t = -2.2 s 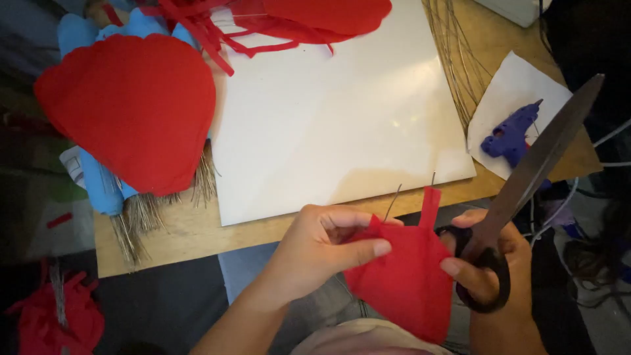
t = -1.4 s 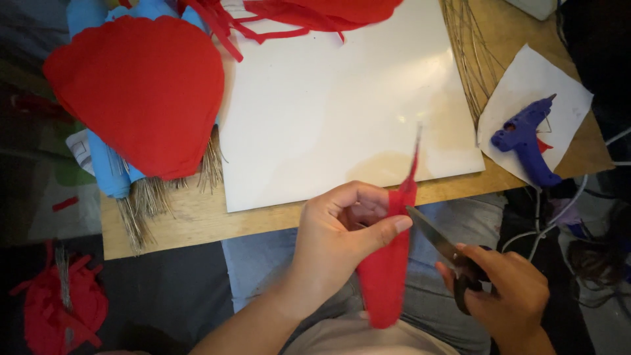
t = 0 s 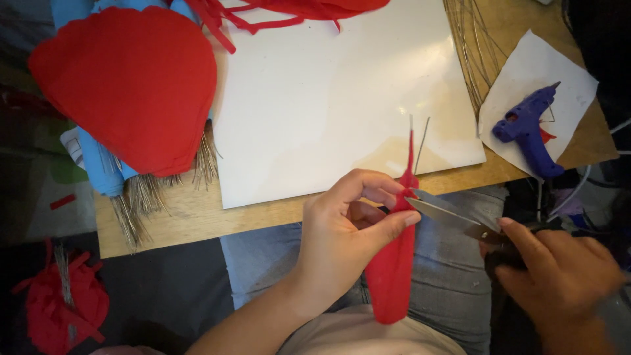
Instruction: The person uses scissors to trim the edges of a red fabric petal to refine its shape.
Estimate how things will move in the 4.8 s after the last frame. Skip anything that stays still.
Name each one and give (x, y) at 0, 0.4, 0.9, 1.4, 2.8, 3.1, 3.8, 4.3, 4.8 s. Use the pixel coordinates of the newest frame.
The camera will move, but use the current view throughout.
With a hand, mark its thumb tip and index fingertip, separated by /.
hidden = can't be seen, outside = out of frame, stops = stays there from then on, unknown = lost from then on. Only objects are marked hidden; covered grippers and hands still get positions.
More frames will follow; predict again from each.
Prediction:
large black-handled scissors: (478, 233) (494, 222) (503, 217) (500, 217) (496, 198) (482, 188) (476, 210) (450, 259) (455, 269)
red fabric petal with two wires: (392, 262) (393, 268) (386, 268) (391, 270) (402, 252) (396, 244) (380, 235) (387, 230) (381, 252)
left hand: (416, 218)/(398, 195) (420, 218)/(406, 191) (422, 215)/(413, 188) (429, 214)/(423, 195) (416, 192)/(400, 157) (379, 188)/(367, 144) (399, 199)/(394, 197) (408, 197)/(401, 183) (410, 199)/(398, 200)
right hand: (505, 237)/(506, 223) (528, 232)/(529, 209) (543, 238)/(546, 195) (531, 237)/(542, 203) (412, 264)/(447, 200) (413, 240)/(435, 202) (447, 250)/(444, 211) (435, 292)/(429, 261) (441, 290)/(431, 273)

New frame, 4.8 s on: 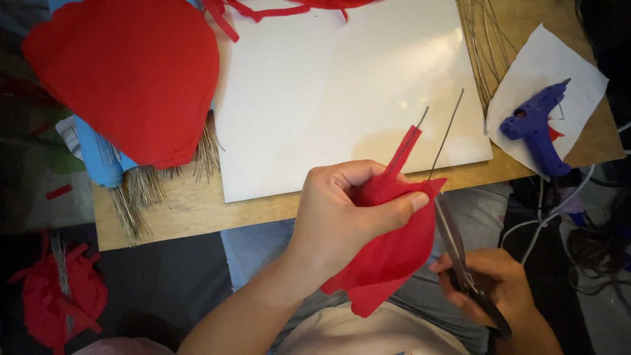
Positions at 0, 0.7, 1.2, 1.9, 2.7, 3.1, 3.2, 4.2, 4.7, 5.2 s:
large black-handled scissors: (461, 268) (462, 265) (464, 265) (469, 270) (472, 276) (470, 272) (469, 270) (470, 258) (475, 262) (472, 257)
red fabric petal with two wires: (389, 251) (402, 245) (408, 241) (411, 239) (415, 245) (415, 247) (414, 251) (417, 260) (421, 259) (421, 257)
left hand: (421, 198)/(408, 198) (429, 193)/(423, 186) (430, 196)/(424, 186) (430, 196)/(428, 189) (435, 205)/(427, 194) (439, 201)/(424, 198) (442, 204)/(428, 201) (449, 210)/(440, 202) (451, 212)/(444, 204) (449, 211)/(447, 200)
right hand: (447, 289)/(436, 271) (448, 294)/(439, 280) (457, 298)/(439, 282) (464, 301)/(442, 284) (474, 308)/(447, 296) (470, 305)/(446, 284) (459, 300)/(451, 295) (456, 291)/(451, 296) (481, 302)/(443, 276) (467, 299)/(435, 252)

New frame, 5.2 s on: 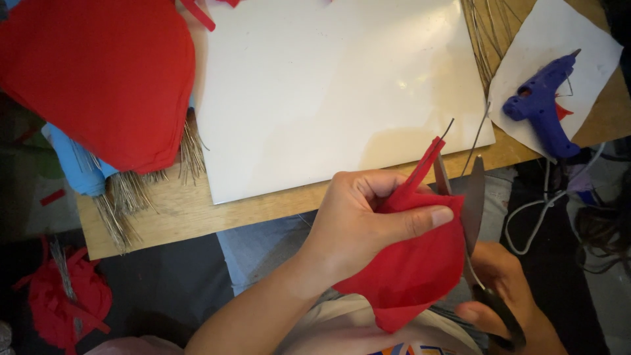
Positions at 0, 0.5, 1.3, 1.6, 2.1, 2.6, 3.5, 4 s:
large black-handled scissors: (472, 256) (474, 247) (470, 239) (472, 239) (471, 235) stops
right hand: (467, 303)/(433, 250) (464, 296)/(434, 251) (448, 286)/(427, 243) (456, 294)/(429, 245) (452, 285)/(432, 253) (462, 298)/(428, 230) (453, 294)/(430, 239) (468, 305)/(431, 222)

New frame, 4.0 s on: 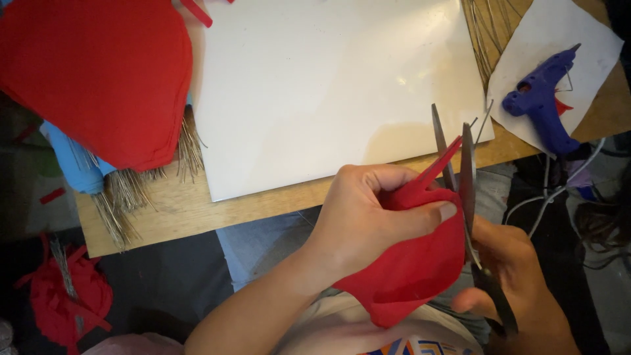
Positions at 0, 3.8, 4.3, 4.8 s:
large black-handled scissors: (468, 229) hidden hidden (556, 224)
red fabric petal with two wires: (412, 261) (403, 271) (400, 262) (408, 238)
left hand: (446, 206)/(446, 201) (436, 217)/(439, 205) (436, 211)/(436, 202) (427, 217)/(436, 189)

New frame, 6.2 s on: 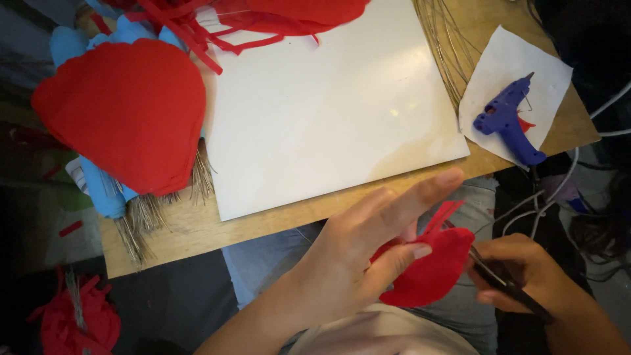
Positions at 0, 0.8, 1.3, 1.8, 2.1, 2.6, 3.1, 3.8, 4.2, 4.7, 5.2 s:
large black-handled scissors: (498, 280) (505, 280) (505, 284) (506, 290) (507, 290) (510, 291) (497, 293) (444, 279) (433, 279) (426, 282) (427, 284)
red fabric petal with two wires: (429, 268) (415, 276) (406, 287) (407, 289) (408, 289) (407, 281) (412, 284) (405, 275) (396, 271) (394, 270) (391, 268)
left hand: (423, 243)/(443, 174) (408, 244)/(434, 183) (417, 259)/(444, 201) (414, 255)/(449, 216) (417, 257)/(451, 211) (413, 255)/(431, 241) (412, 259)/(412, 258) (409, 256)/(407, 253) (400, 252)/(402, 251) (401, 248)/(399, 247) (399, 245)/(396, 253)
right hand: (477, 295)/(454, 269) (506, 314)/(478, 294) (500, 314)/(481, 279) (503, 319)/(483, 308) (508, 322)/(487, 315) (509, 320)/(487, 310) (510, 318)/(483, 322) (459, 303)/(425, 310) (439, 309)/(401, 290) (419, 308)/(424, 313) (425, 326)/(410, 292)

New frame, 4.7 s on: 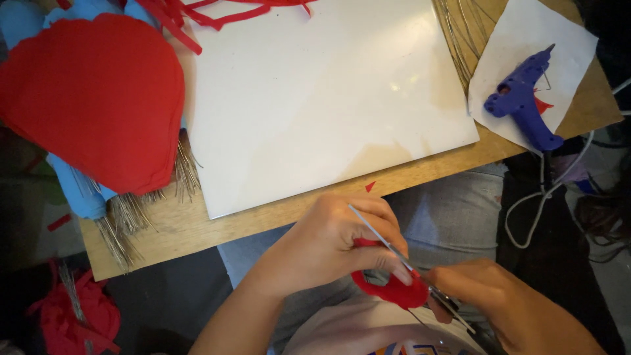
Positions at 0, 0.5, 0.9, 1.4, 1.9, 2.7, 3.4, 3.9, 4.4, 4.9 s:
large black-handled scissors: (434, 291) (434, 291) (430, 290) (552, 212) (484, 170) (491, 170) (549, 232) (496, 223) (494, 225) (469, 231)
red fabric petal with two wires: (399, 288) (396, 287) (394, 285) (391, 270) (394, 250) (393, 237) (399, 280) (377, 303) (377, 286) (379, 295)
left hand: (408, 263)/(406, 259) (406, 261)/(402, 267) (406, 267)/(399, 263) (412, 244)/(403, 240) (401, 214)/(379, 209) (399, 195)/(401, 189) (417, 239)/(413, 224) (359, 249)/(374, 232) (375, 232)/(372, 220) (381, 240)/(379, 203)
right hand: (427, 325)/(430, 322) (433, 341)/(415, 297) (419, 339)/(441, 323) (471, 257)/(480, 215) (418, 219)/(432, 187) (427, 225)/(438, 190) (447, 261)/(488, 229) (402, 269)/(428, 237) (439, 246)/(466, 212) (520, 270)/(478, 234)

